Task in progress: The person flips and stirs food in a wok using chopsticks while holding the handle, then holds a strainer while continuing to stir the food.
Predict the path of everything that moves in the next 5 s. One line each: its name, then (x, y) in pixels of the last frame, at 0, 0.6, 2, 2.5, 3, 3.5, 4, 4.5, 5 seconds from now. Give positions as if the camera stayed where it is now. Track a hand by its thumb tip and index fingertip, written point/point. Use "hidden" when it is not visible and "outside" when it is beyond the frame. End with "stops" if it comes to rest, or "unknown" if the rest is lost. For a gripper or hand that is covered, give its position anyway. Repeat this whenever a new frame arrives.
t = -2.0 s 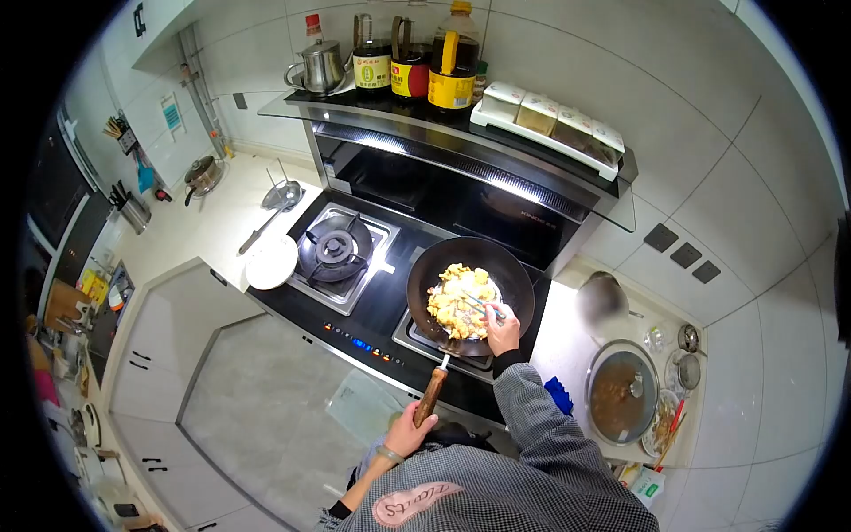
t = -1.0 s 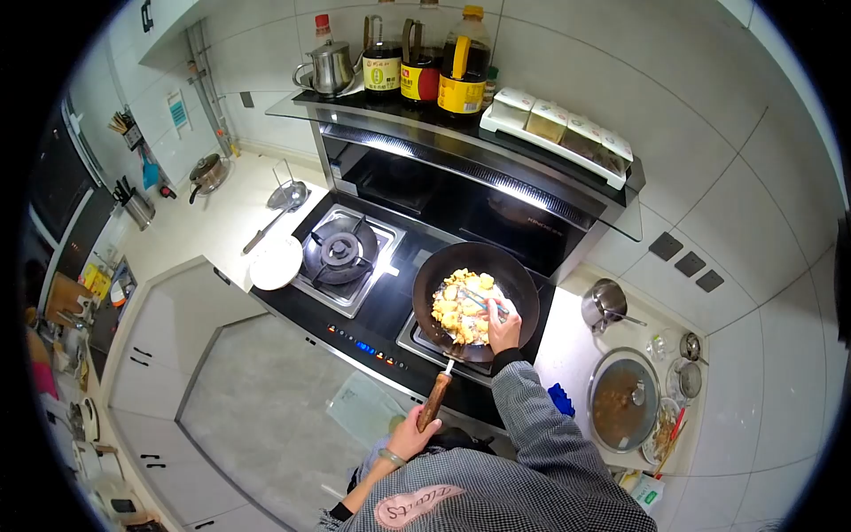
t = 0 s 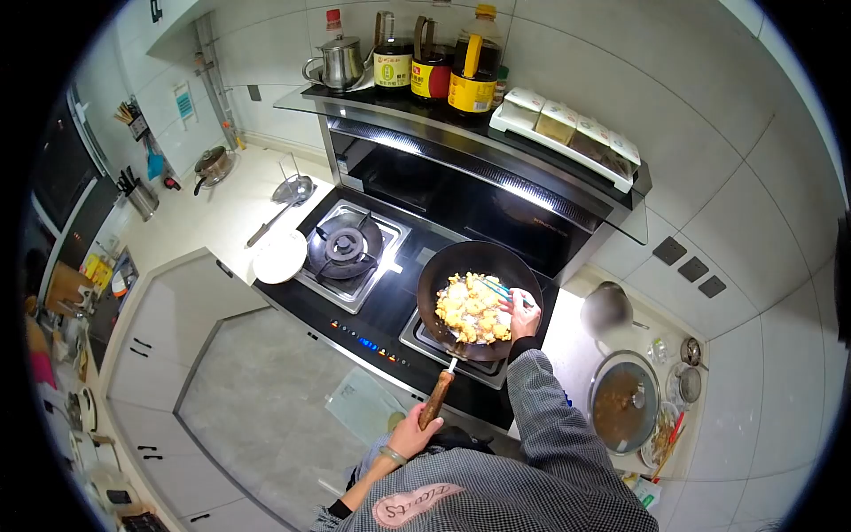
blue chopsticks: (503, 291) (487, 297) (495, 313) (487, 320) (478, 336) (494, 330) (484, 338) (476, 329) (490, 330)
right hand: (514, 290)/(509, 289) (493, 295)/(491, 294) (508, 310)/(501, 309) (494, 319)/(489, 319) (483, 336)/(478, 334) (505, 332)/(499, 331) (491, 342)/(486, 340) (483, 338)/(479, 334) (495, 334)/(491, 330)

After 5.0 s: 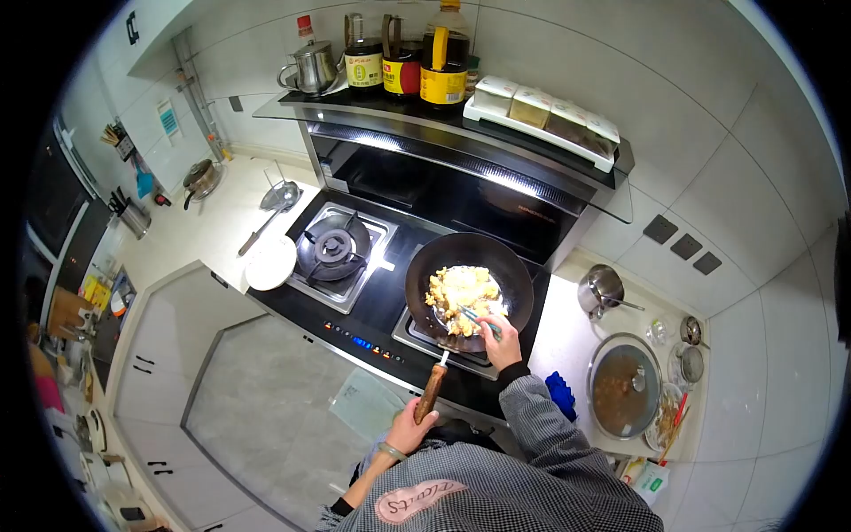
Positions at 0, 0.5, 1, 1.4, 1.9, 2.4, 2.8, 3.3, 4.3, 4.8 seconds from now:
blue chopsticks: (479, 321) (485, 312) (487, 317) (489, 318) (496, 340) (511, 338) (506, 335) (513, 331) (474, 277) (496, 332)
right hand: (484, 324)/(480, 320) (493, 307)/(489, 307) (498, 320)/(492, 316) (500, 319)/(494, 315) (508, 338)/(504, 338) (522, 336)/(515, 336) (515, 333)/(511, 330) (525, 329)/(519, 327) (479, 283)/(477, 277) (504, 333)/(498, 329)

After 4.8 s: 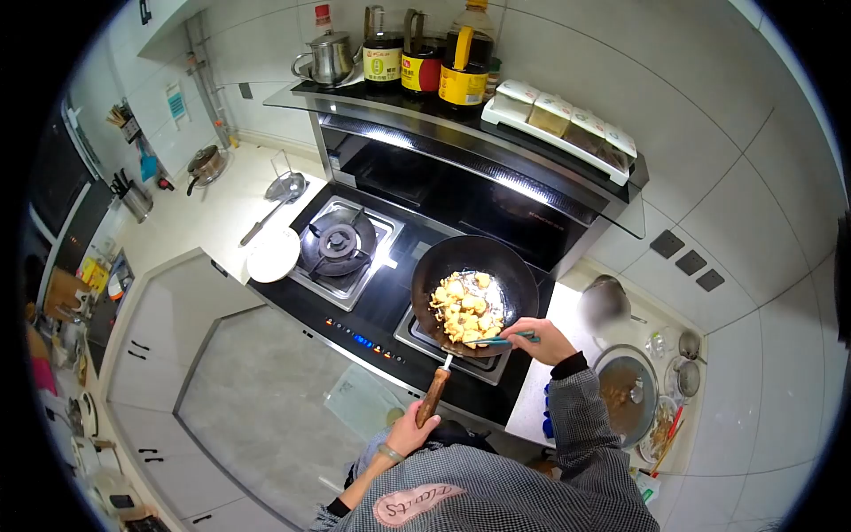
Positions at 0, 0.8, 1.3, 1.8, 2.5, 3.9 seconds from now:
blue chopsticks: (503, 339) (512, 281) (513, 288) (484, 296) (512, 321) (492, 309)
right hand: (511, 340)/(505, 336) (523, 273)/(518, 270) (522, 279)/(518, 279) (486, 299)/(483, 293) (522, 322)/(517, 320) (498, 311)/(492, 308)

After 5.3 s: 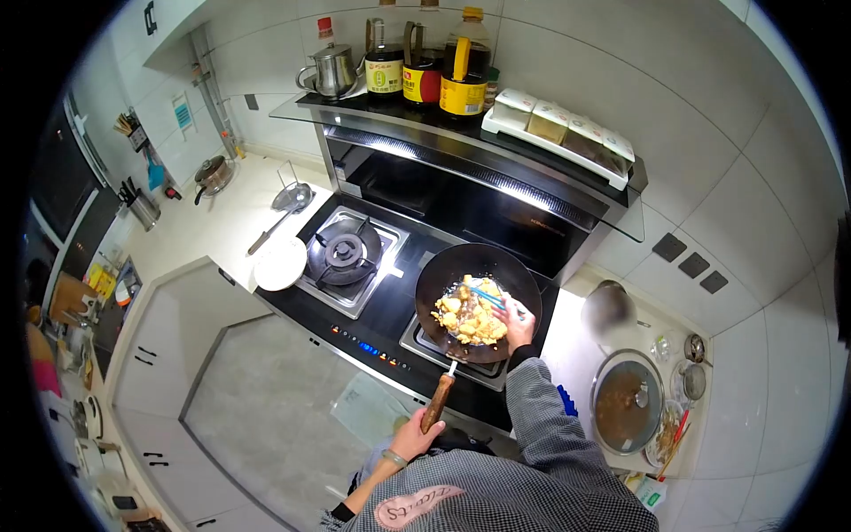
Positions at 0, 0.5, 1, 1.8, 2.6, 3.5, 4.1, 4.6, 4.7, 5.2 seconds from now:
blue chopsticks: (493, 302) (492, 308) (475, 322) (498, 321) (499, 325) (476, 338) (512, 325) (514, 327) (514, 341) (507, 339)
right hand: (508, 299)/(501, 297) (502, 305)/(496, 303) (476, 326)/(472, 321) (511, 320)/(503, 318) (511, 330)/(504, 327) (480, 338)/(477, 334) (526, 324)/(519, 321) (527, 326)/(520, 325) (526, 334)/(519, 334) (526, 339)/(518, 339)

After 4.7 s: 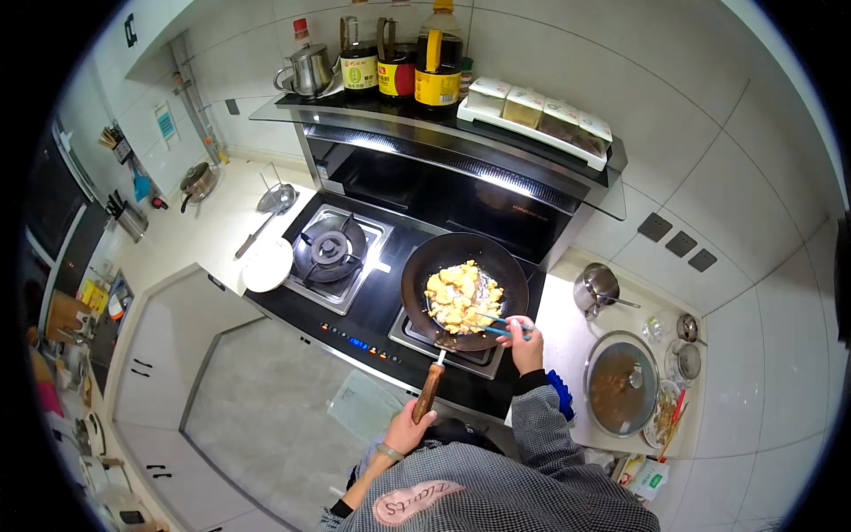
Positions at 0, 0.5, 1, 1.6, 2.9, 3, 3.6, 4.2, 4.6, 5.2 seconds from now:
blue chopsticks: (501, 327) (493, 325) (504, 329) (489, 334) (471, 333) (474, 330) (485, 333) (476, 331) (494, 322) (499, 310)
right hand: (513, 319)/(506, 320) (513, 325)/(506, 324) (520, 325)/(510, 327) (503, 329)/(497, 328) (485, 331)/(479, 330) (490, 330)/(482, 328) (493, 332)/(488, 332) (484, 333)/(480, 330) (504, 323)/(499, 320) (506, 315)/(502, 311)

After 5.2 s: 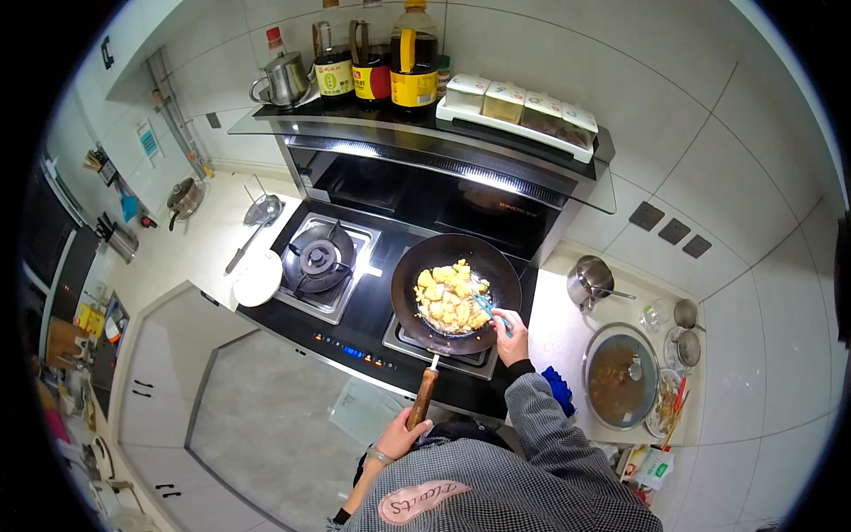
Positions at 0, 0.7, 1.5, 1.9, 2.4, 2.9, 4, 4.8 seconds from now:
blue chopsticks: (491, 311) (499, 330) (480, 328) (486, 324) (484, 329) (481, 324) (464, 324) (461, 327)
right hand: (499, 316)/(494, 312) (510, 331)/(504, 330) (489, 328)/(484, 326) (500, 325)/(492, 321) (499, 331)/(491, 328) (489, 330)/(484, 326) (471, 328)/(466, 326) (466, 330)/(461, 327)

